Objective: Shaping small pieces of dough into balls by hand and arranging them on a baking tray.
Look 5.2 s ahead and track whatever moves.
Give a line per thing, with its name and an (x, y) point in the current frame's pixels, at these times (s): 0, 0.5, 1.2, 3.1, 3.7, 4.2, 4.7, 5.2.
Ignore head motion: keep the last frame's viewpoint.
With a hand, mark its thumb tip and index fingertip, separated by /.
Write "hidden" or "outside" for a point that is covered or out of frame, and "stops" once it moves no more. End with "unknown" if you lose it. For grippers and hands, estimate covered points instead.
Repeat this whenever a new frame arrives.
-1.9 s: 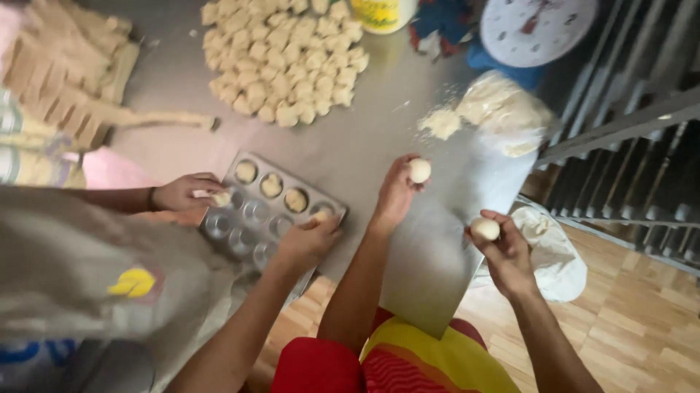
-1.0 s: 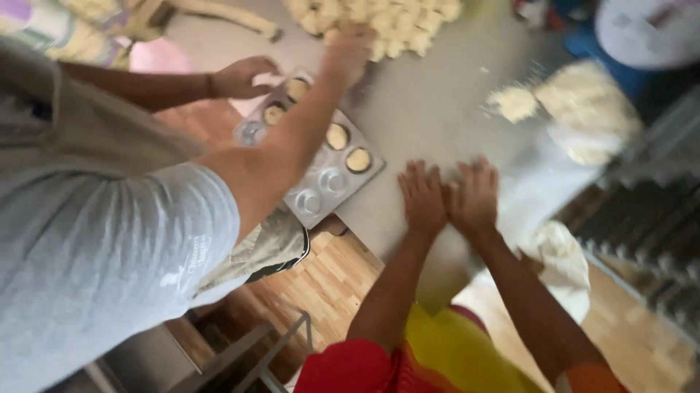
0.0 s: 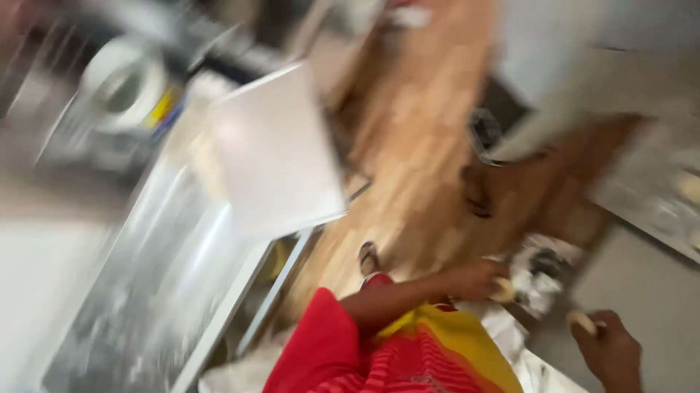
small round dough ball: (502, 290) (257, 211) (270, 205) hidden hidden hidden (280, 209) (280, 209)
small round dough ball: (581, 323) (321, 208) (280, 179) hidden hidden hidden (272, 182) (272, 182)
left hand: (502, 288)/(510, 279) (270, 207)/(268, 200) (282, 202)/(281, 195) unknown
right hand: (575, 319)/(589, 319) (334, 211)/(338, 195) (289, 175)/(289, 168) (547, 340)/(580, 342) (542, 332)/(579, 336) stops

